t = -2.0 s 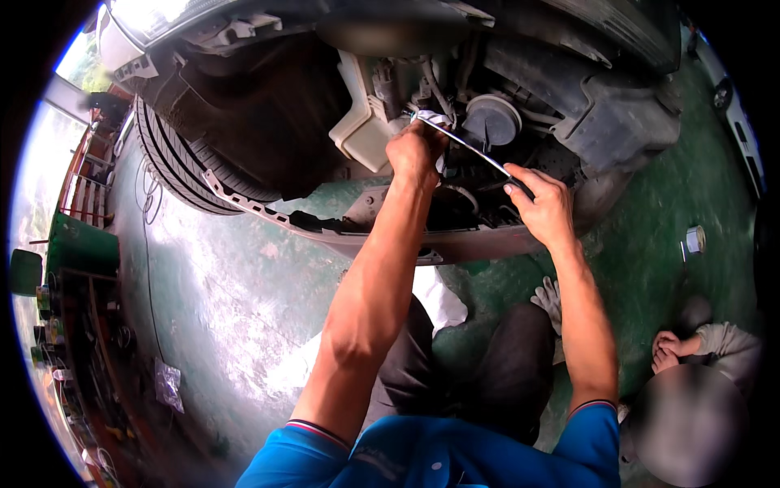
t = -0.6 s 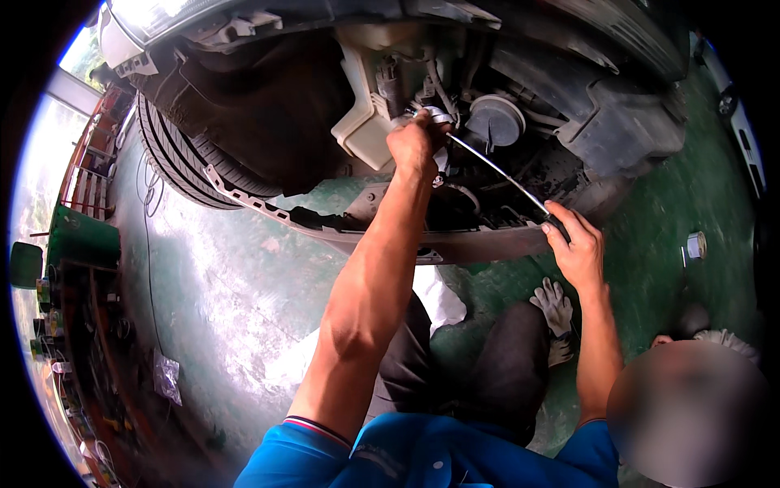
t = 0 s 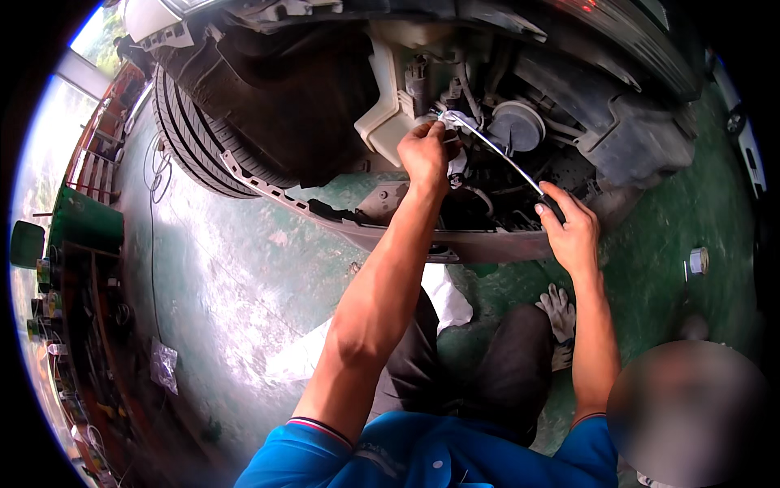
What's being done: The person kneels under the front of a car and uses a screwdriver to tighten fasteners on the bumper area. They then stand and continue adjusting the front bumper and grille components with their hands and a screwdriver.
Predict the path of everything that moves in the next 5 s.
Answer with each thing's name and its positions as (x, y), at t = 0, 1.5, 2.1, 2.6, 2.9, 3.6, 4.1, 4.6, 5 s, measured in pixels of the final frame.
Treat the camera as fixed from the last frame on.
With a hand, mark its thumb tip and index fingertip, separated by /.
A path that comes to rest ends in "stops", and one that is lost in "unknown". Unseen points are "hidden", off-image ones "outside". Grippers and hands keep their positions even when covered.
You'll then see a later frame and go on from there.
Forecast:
long screwdriver with black handle: (512, 162) (505, 156) (517, 160) (509, 170) (502, 168) (504, 167) (498, 163) (515, 169) (502, 177)
left hand: (440, 122)/(443, 123) (439, 116)/(445, 120) (436, 115)/(442, 119) (433, 123)/(437, 122) (440, 126)/(445, 125) (447, 119)/(453, 123) (445, 120)/(452, 123) (456, 132)/(463, 136) (450, 132)/(456, 138)
right hand: (544, 206)/(548, 183) (536, 187)/(530, 173) (554, 200)/(549, 184) (539, 206)/(539, 185) (531, 204)/(532, 185) (530, 204)/(529, 188) (526, 198)/(525, 182) (544, 204)/(541, 190) (528, 208)/(526, 192)

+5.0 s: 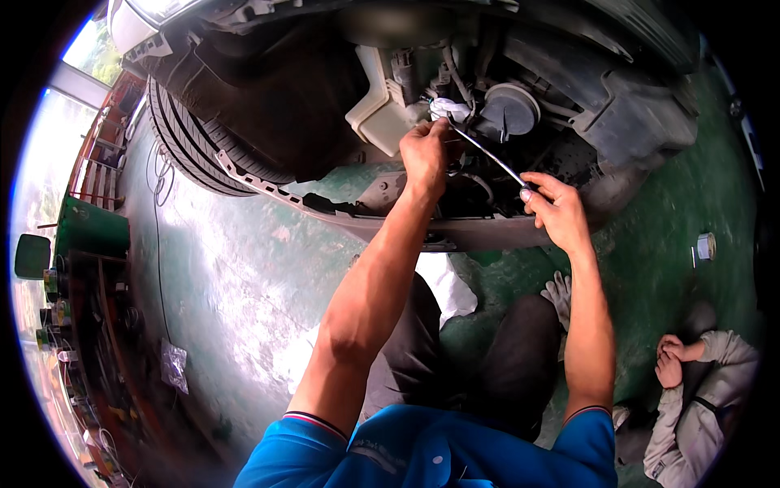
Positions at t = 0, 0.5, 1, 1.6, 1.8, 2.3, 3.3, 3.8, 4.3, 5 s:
long screwdriver with black handle: (498, 162) (497, 158) (496, 154) (501, 147) (515, 156) (505, 147) (498, 138) (561, 207) (590, 262) (585, 334)
left hand: (443, 119)/(450, 125) (452, 117)/(457, 123) (450, 114)/(453, 119) (440, 104)/(451, 107) (439, 106)/(450, 107) (434, 107)/(447, 110) (432, 105)/(445, 108) (418, 120)/(424, 116) (392, 102)/(385, 105) (494, 220)/(491, 196)
right hand: (526, 193)/(523, 177) (525, 193)/(522, 179) (523, 187)/(521, 175) (534, 183)/(536, 163) (549, 193)/(551, 171) (538, 184)/(540, 164) (532, 170)/(528, 156) (597, 264)/(597, 243) (604, 311)/(607, 294) (596, 356)/(593, 351)

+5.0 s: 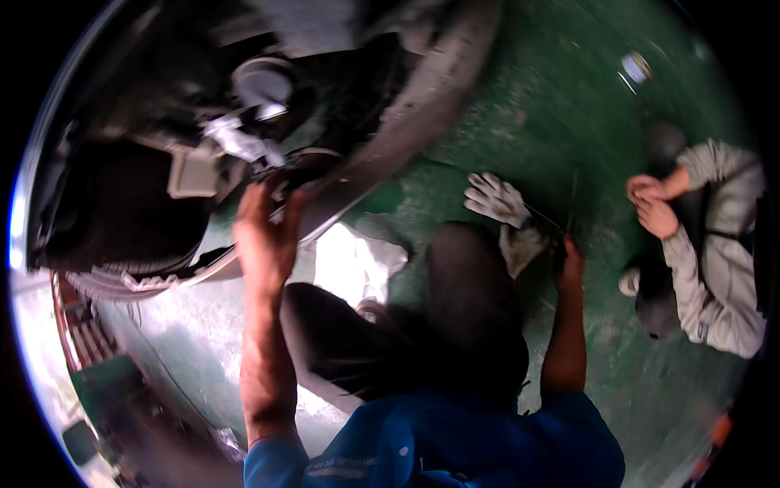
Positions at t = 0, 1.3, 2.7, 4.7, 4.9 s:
pair of white work gloves: (507, 215) (568, 311) (550, 266) hidden hidden
gray-brown car front bumper: (372, 159) (372, 159) (418, 173) outside outside
left hand: (299, 193)/(286, 173) (391, 292)/(390, 265) (429, 159)/(387, 160) unknown
right hand: (567, 239)/(562, 235) (572, 298)/(570, 290) (550, 253)/(553, 250) unknown

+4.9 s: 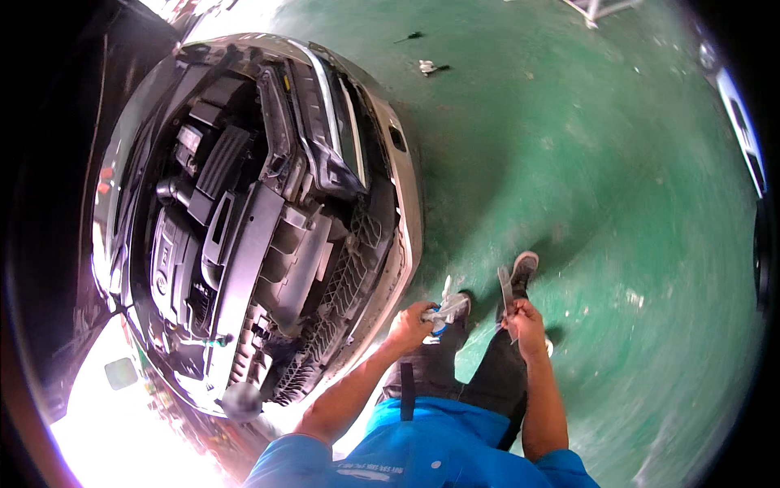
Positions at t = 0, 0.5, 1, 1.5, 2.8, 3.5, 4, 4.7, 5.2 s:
pair of white work gloves: (446, 311) (515, 251) (283, 222) (242, 229) hidden (245, 234) stops
flat metal forked pry tool: (507, 300) (530, 234) (505, 163) (499, 120) hidden hidden (297, 21) (307, 33) (337, 51)
gray-brown car front bumper: (406, 226) (406, 226) (406, 226) (406, 226) (442, 161) (422, 120) (430, 129) (450, 161) (467, 193)
left hand: (431, 323)/(434, 306) (502, 257)/(496, 252) (289, 248)/(273, 232) (268, 243)/(240, 229) (422, 179)/(407, 189) (393, 169)/(404, 183) (390, 178)/(402, 188) (398, 211)/(417, 220) (400, 222)/(418, 231)
right hand: (511, 316)/(510, 306) (523, 265)/(521, 239) (506, 198)/(503, 189) (503, 145)/(504, 139) (306, 33)/(310, 38) (300, 33)/(302, 38) (299, 29)/(306, 33) (310, 42)/(316, 50) (333, 60)/(342, 71)

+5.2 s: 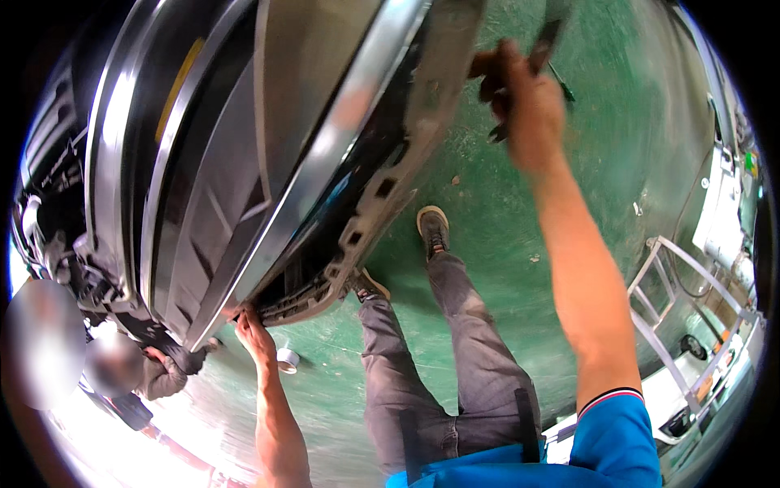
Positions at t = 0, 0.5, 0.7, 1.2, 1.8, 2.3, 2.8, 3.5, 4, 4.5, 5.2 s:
flat metal forked pry tool: (539, 55) (426, 149) (426, 158) (470, 141) (567, 81) (593, 132) (426, 118) (507, 235) (475, 209) (491, 214) (491, 201)
gray-brown car front bumper: (360, 250) (268, 306) (268, 320) (370, 256) (379, 258) (370, 284) (276, 278) (243, 267) (249, 277) (254, 281) (253, 229)
left hand: (246, 306)/(258, 312) (231, 339)/(230, 334) (231, 332)/(233, 327) (246, 314)/(249, 311) (268, 299)/(267, 292) (265, 305)/(269, 304) (321, 331)/(288, 298) (268, 350)/(253, 337) (274, 358)/(267, 353) (252, 368)/(224, 349) (344, 386)/(309, 354)
right hand: (503, 50)/(471, 72) (418, 163)/(422, 161) (426, 169)/(432, 158) (450, 147)/(438, 150) (501, 67)/(485, 60) (527, 116)/(490, 104) (457, 177)/(428, 138) (502, 255)/(509, 243) (471, 230)/(477, 223) (487, 237)/(494, 225) (463, 334)/(462, 321)

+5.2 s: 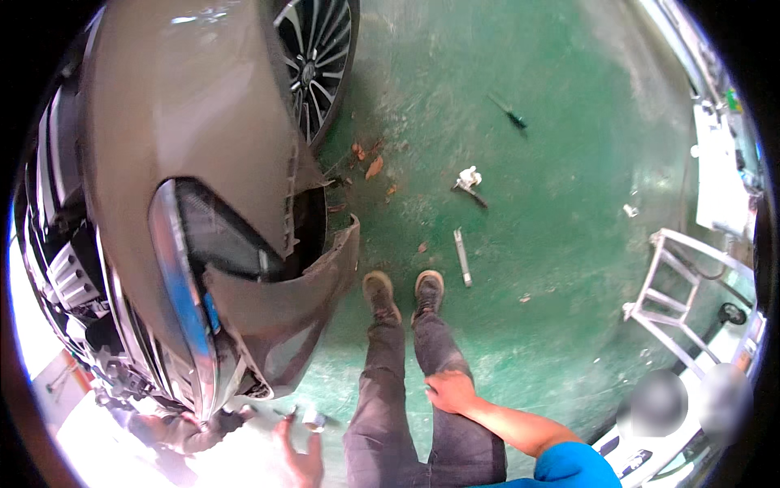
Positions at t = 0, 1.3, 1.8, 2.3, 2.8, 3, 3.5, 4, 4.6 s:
long screwdriver with black handle: hidden (188, 352) (188, 352) (183, 346) (182, 365) (206, 386) (299, 423) (363, 431) (415, 375)
left hand: (314, 437)/(285, 415) (269, 452)/(270, 448) (213, 423)/(211, 419) (186, 408)/(188, 404) (206, 412)/(207, 411) (215, 411)/(216, 410) (220, 421)/(220, 418) (278, 413)/(278, 402) (279, 342)/(260, 317)
right hand: (428, 393)/(428, 381) (259, 434)/(258, 425) (195, 392)/(200, 390) (192, 352)/(191, 351) (187, 375)/(189, 367) (210, 396)/(215, 391) (302, 439)/(307, 439) (355, 462)/(356, 454) (422, 416)/(421, 405)

